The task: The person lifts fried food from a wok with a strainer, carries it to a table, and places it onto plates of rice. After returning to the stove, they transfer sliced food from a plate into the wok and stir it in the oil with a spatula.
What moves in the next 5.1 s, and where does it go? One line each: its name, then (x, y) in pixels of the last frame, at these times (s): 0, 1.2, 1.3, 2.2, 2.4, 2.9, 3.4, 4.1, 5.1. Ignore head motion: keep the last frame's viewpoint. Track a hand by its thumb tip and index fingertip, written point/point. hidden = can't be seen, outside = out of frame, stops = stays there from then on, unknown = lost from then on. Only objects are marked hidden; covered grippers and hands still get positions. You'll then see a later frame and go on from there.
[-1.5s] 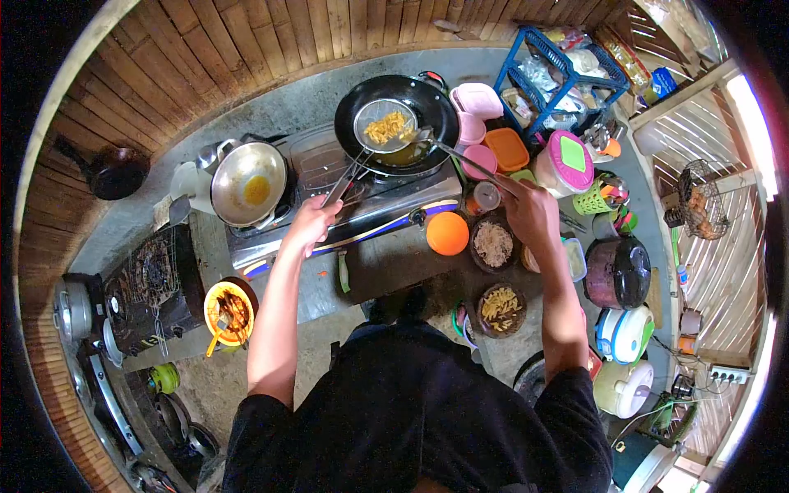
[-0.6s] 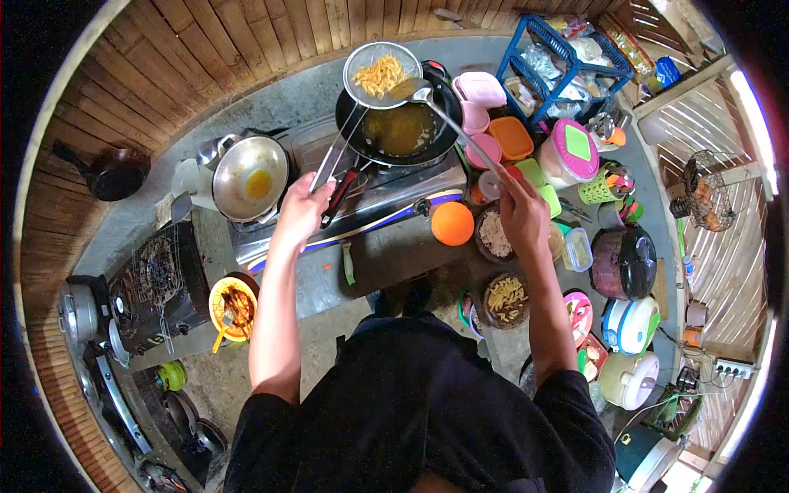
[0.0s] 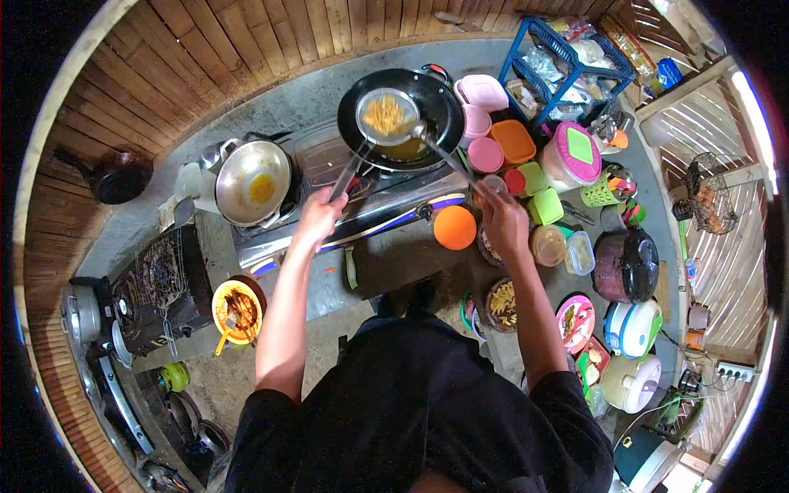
wire mesh strainer with metal handle: (382, 127) (385, 119) (383, 118) (386, 128) (389, 129) (393, 131) (516, 256) outside outside
long metal slotted spatula: (445, 157) (441, 160) (438, 167) (450, 147) (444, 156) (463, 157) (551, 343) outside outside
golden fried food strips: (385, 116) (390, 106) (389, 105) (393, 116) (395, 120) (401, 124) (529, 250) outside outside
left hand: (345, 193)/(344, 200) (342, 197)/(340, 204) (341, 198)/(340, 204) (340, 205)/(338, 209) (345, 198)/(344, 201) (348, 195)/(348, 197) (417, 320)/(426, 314) outside outside
right hand: (486, 199)/(482, 182) (479, 211)/(479, 196) (476, 214)/(476, 197) (473, 197)/(477, 180) (463, 198)/(468, 180) (478, 227)/(483, 211) (527, 394)/(531, 376) outside outside

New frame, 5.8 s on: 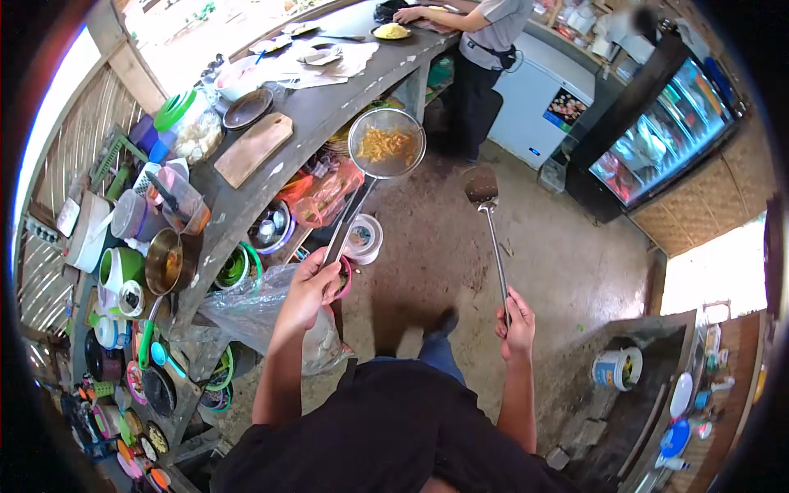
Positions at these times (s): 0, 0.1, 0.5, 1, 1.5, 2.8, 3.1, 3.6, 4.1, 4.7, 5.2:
wire mesh strainer with metal handle: (381, 157) (382, 138) (367, 54) (320, 37) (312, 37) stops
long metal slotted spatula: (496, 240) (493, 217) (463, 100) (389, 40) (352, 29) stops
golden fried food strips: (387, 144) (385, 128) (359, 58) (312, 44) (307, 45) (310, 48) (310, 50) (310, 49) (312, 48) stops
left hand: (338, 260)/(349, 247) (345, 234)/(354, 222) (364, 110)/(364, 108) (322, 73)/(322, 73) (310, 65)/(310, 66) (312, 66)/(311, 67) (310, 69)/(310, 70) stops
right hand: (510, 296)/(507, 283) (511, 268)/(507, 257) (495, 126)/(486, 123) (420, 55)/(414, 53) (381, 37)/(375, 34) stops

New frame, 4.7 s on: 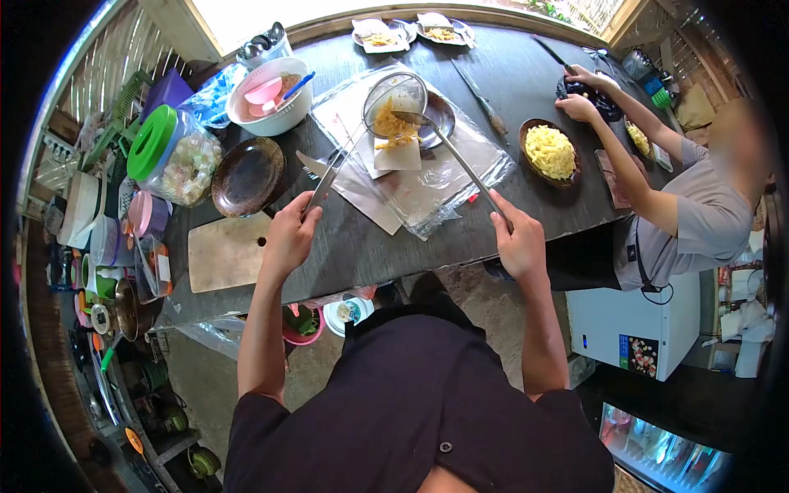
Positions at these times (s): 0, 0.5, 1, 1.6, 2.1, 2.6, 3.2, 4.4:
right hand: (497, 212)/(494, 188) (500, 213)/(497, 191) (499, 211)/(496, 189) (493, 204)/(491, 181) (494, 203)/(489, 180) (497, 199)/(493, 175) (489, 203)/(482, 178) (490, 213)/(486, 188)

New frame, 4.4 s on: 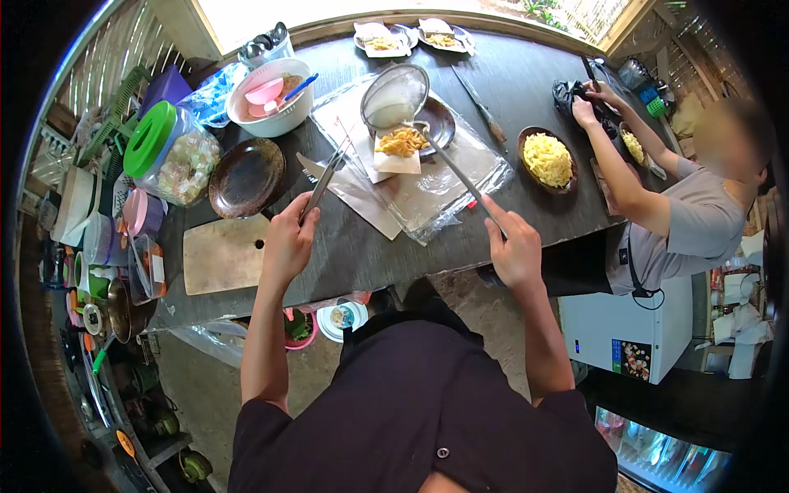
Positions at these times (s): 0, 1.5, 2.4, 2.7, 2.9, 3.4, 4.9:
wire mesh strainer with metal handle: (385, 107) (377, 100) (376, 103) (376, 104) (374, 106) (373, 105) (341, 106)
long metal slotted spatula: (452, 166) (462, 184) (472, 164) (466, 167) (465, 168) (458, 176) (472, 177)
left hand: (316, 207)/(318, 195) (305, 203)/(305, 189) (307, 205)/(307, 194) (309, 206)/(309, 194) (307, 207)/(308, 195) (309, 206)/(309, 194) (302, 224)/(307, 212)
right hand: (492, 220)/(489, 195) (508, 238)/(504, 213) (510, 221)/(509, 201) (502, 222)/(501, 202) (502, 222)/(501, 203) (492, 225)/(490, 200) (501, 237)/(502, 215)

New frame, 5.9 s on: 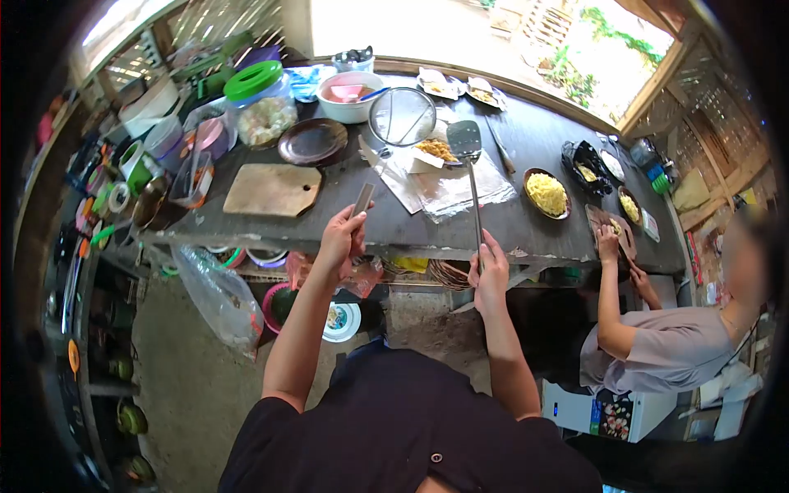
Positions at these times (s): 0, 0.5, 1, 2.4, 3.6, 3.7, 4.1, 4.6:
wire mesh strainer with metal handle: (398, 127) (218, 334) (127, 462) (37, 293) (50, 242) (51, 241) (53, 244) (45, 246)
long metal slotted spatula: (475, 195) (305, 364) (145, 425) (44, 259) (49, 236) (49, 236) (48, 239) (50, 243)
left hand: (364, 210)/(371, 202) (248, 415)/(252, 401) (177, 491)/(177, 485) (52, 318)/(52, 315) (54, 262)/(54, 269) (54, 262)/(55, 270) (54, 265)/(56, 271) (55, 267)/(54, 264)
right hand: (484, 243)/(481, 229) (379, 370)/(372, 348) (199, 407)/(197, 397) (66, 261)/(66, 254) (65, 243)/(65, 238) (64, 243)/(65, 238) (64, 245)/(66, 238) (93, 289)/(97, 283)

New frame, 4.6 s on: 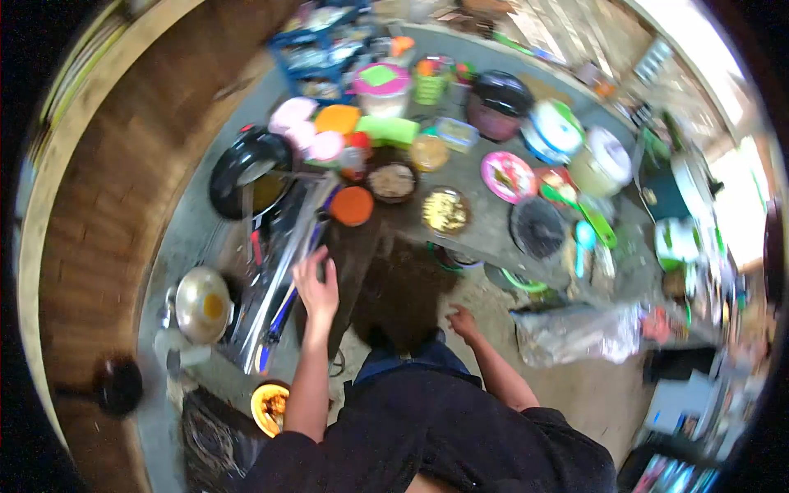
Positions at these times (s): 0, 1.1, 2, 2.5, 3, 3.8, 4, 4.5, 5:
left hand: (330, 260)/(323, 247) (563, 399)/(561, 393) (627, 386)/(622, 383) (665, 367)/(663, 363) (712, 335)/(711, 332) (718, 286)/(714, 282) (716, 283)/(713, 280) stops
right hand: (446, 314)/(449, 301) (527, 481)/(526, 478) (614, 452)/(614, 452) (673, 399)/(672, 396) (716, 339)/(716, 335) (719, 296)/(719, 295) (719, 295)/(718, 294) (721, 297)/(721, 296) (720, 289)/(721, 289)

